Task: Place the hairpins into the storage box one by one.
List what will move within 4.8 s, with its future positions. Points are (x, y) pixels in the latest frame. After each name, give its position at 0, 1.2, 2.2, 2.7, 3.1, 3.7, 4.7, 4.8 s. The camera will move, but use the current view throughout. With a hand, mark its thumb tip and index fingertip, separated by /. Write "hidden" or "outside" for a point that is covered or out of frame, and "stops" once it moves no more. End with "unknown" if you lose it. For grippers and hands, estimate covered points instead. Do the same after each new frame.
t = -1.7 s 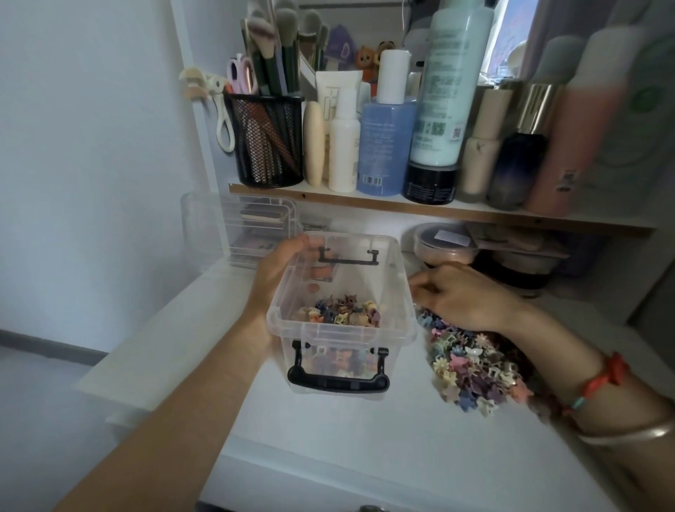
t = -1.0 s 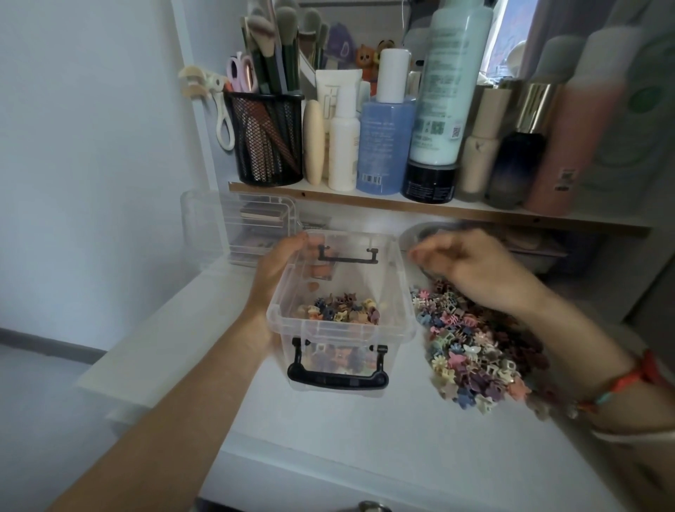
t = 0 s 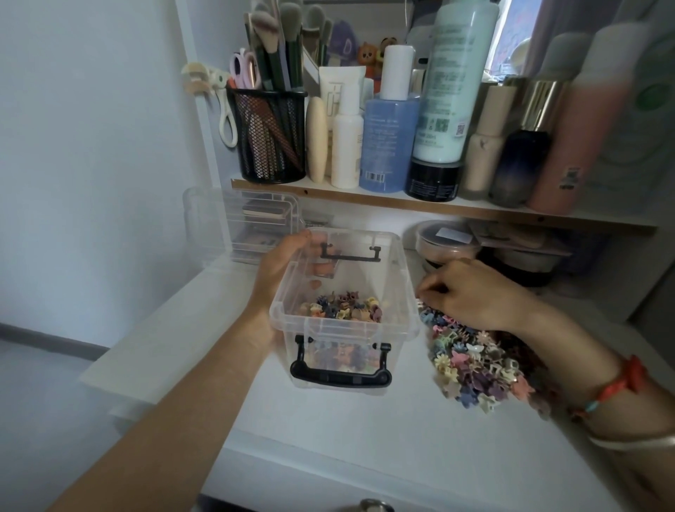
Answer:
small white hair clip: hidden hidden hidden hidden hidden hidden (398, 241) (370, 310)
right hand: (421, 288)/(409, 300) (412, 249)/(402, 245) (416, 256)/(399, 250) (413, 308)/(400, 314) (410, 260)/(406, 258) (420, 291)/(409, 298) (399, 233)/(397, 220) (404, 233)/(397, 221)

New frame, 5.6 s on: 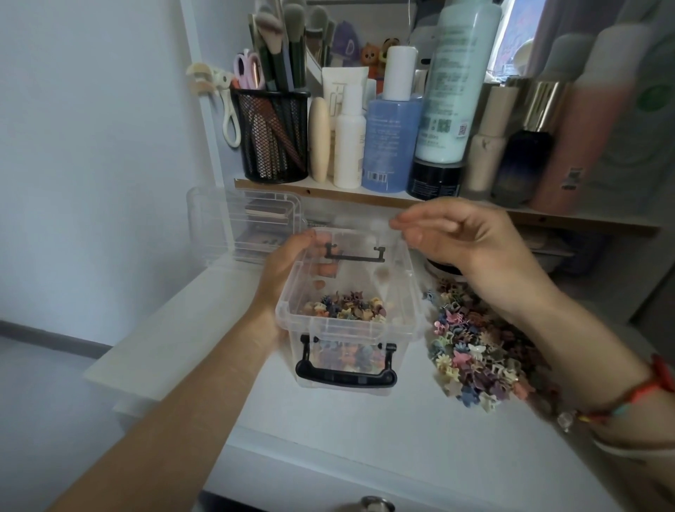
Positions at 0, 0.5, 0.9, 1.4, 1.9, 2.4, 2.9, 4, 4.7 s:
cream star hair clip: hidden hidden (443, 297) (417, 233) hidden hidden hidden hidden hidden
right hand: (404, 235)/(400, 219) (412, 238)/(407, 236) (441, 283)/(431, 287) (419, 230)/(417, 228) (430, 301)/(421, 305) (426, 252)/(418, 253) (433, 268)/(428, 271) (415, 240)/(414, 234) (418, 284)/(410, 287)

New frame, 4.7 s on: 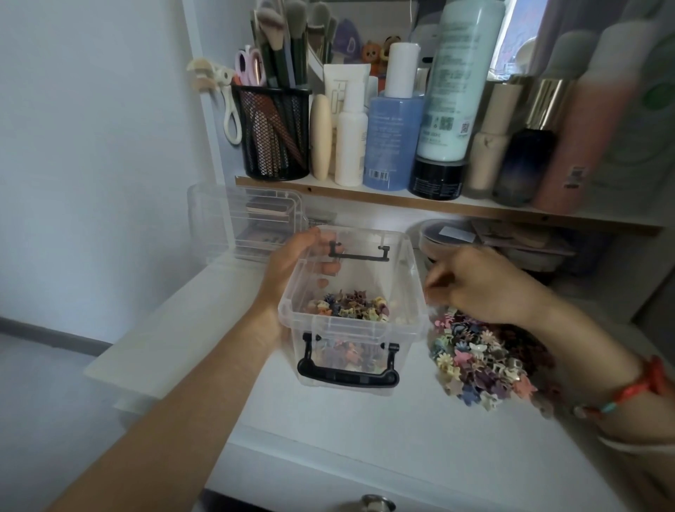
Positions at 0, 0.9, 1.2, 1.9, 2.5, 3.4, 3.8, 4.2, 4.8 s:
gray-blue hair clip: hidden hidden hidden hidden hidden (434, 344) (434, 344) (434, 344) (387, 273)
right hand: (419, 282)/(411, 285) (421, 266)/(413, 268) (429, 268)/(415, 261) (407, 252)/(394, 212) (422, 323)/(417, 323) (418, 239)/(409, 237) (421, 323)/(421, 328) (421, 245)/(416, 244) (400, 248)/(400, 231)

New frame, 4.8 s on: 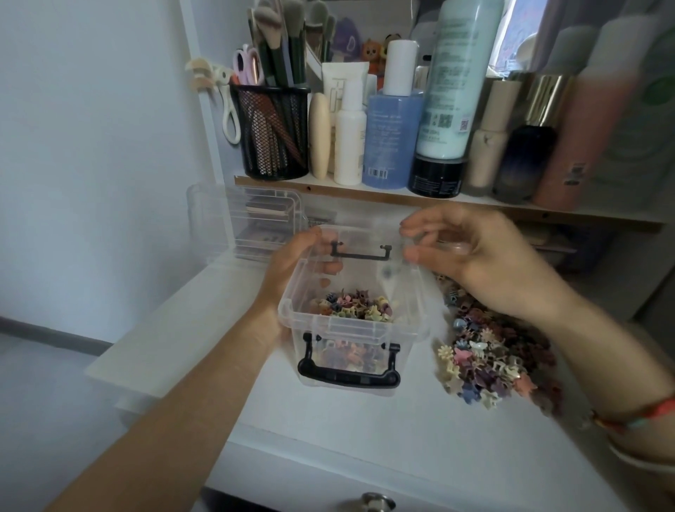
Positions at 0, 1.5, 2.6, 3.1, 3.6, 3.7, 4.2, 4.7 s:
small cream hair clip: (452, 369) (427, 284) hidden hidden hidden hidden hidden hidden
bright pink hair clip: (462, 356) (462, 356) (462, 356) (445, 303) (428, 254) (406, 238) (338, 296) (338, 296)
mauve hair clip: hidden hidden hidden hidden (438, 323) (438, 323) (434, 321) (384, 311)
right hand: (399, 247)/(398, 229) (419, 289)/(411, 286) (412, 244)/(403, 216) (436, 357)/(426, 350) (421, 248)/(416, 243) (415, 234)/(410, 216) (427, 317)/(422, 322) (426, 282)/(421, 278)

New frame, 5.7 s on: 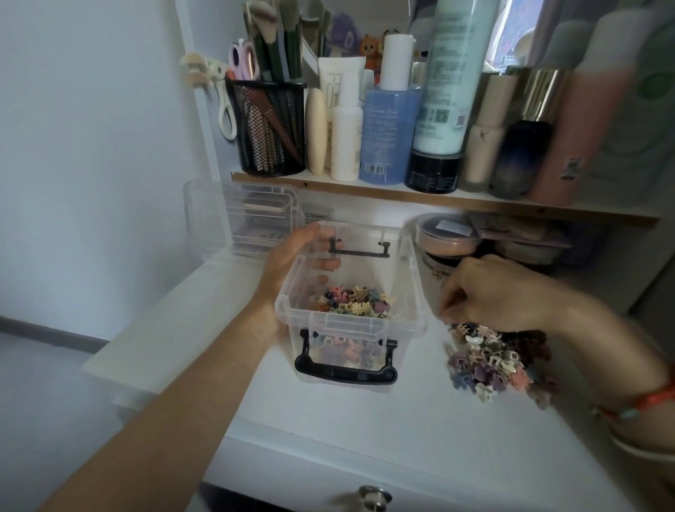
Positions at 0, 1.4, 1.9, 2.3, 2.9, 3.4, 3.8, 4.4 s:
small peach hair clip: hidden hidden hidden hidden (438, 274) (411, 269) (383, 264) hidden
right hand: (438, 313)/(437, 318) (442, 278)/(432, 280) (404, 235)/(396, 216) (448, 289)/(431, 295) (443, 248)/(422, 246) (437, 279)/(421, 285) (413, 216)/(410, 208) (416, 231)/(411, 219)

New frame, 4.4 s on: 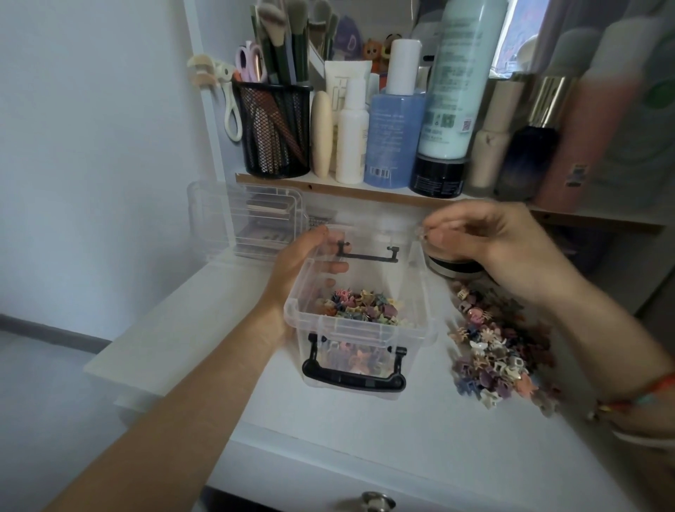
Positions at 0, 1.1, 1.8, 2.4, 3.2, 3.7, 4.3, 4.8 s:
clear storage box with black latches: (359, 308) (375, 303) stops
small pink claw hair clip: hidden hidden hidden hidden hidden hidden (451, 283) (417, 283)
left hand: (337, 226)/(349, 244) (349, 222)/(366, 237) stops
right hand: (421, 236)/(416, 224) (457, 257)/(450, 258) (460, 280)/(450, 287) (463, 265)/(458, 267) (463, 284)/(448, 286) (453, 275)/(442, 273) (455, 282)/(436, 282) (465, 270)/(453, 277)

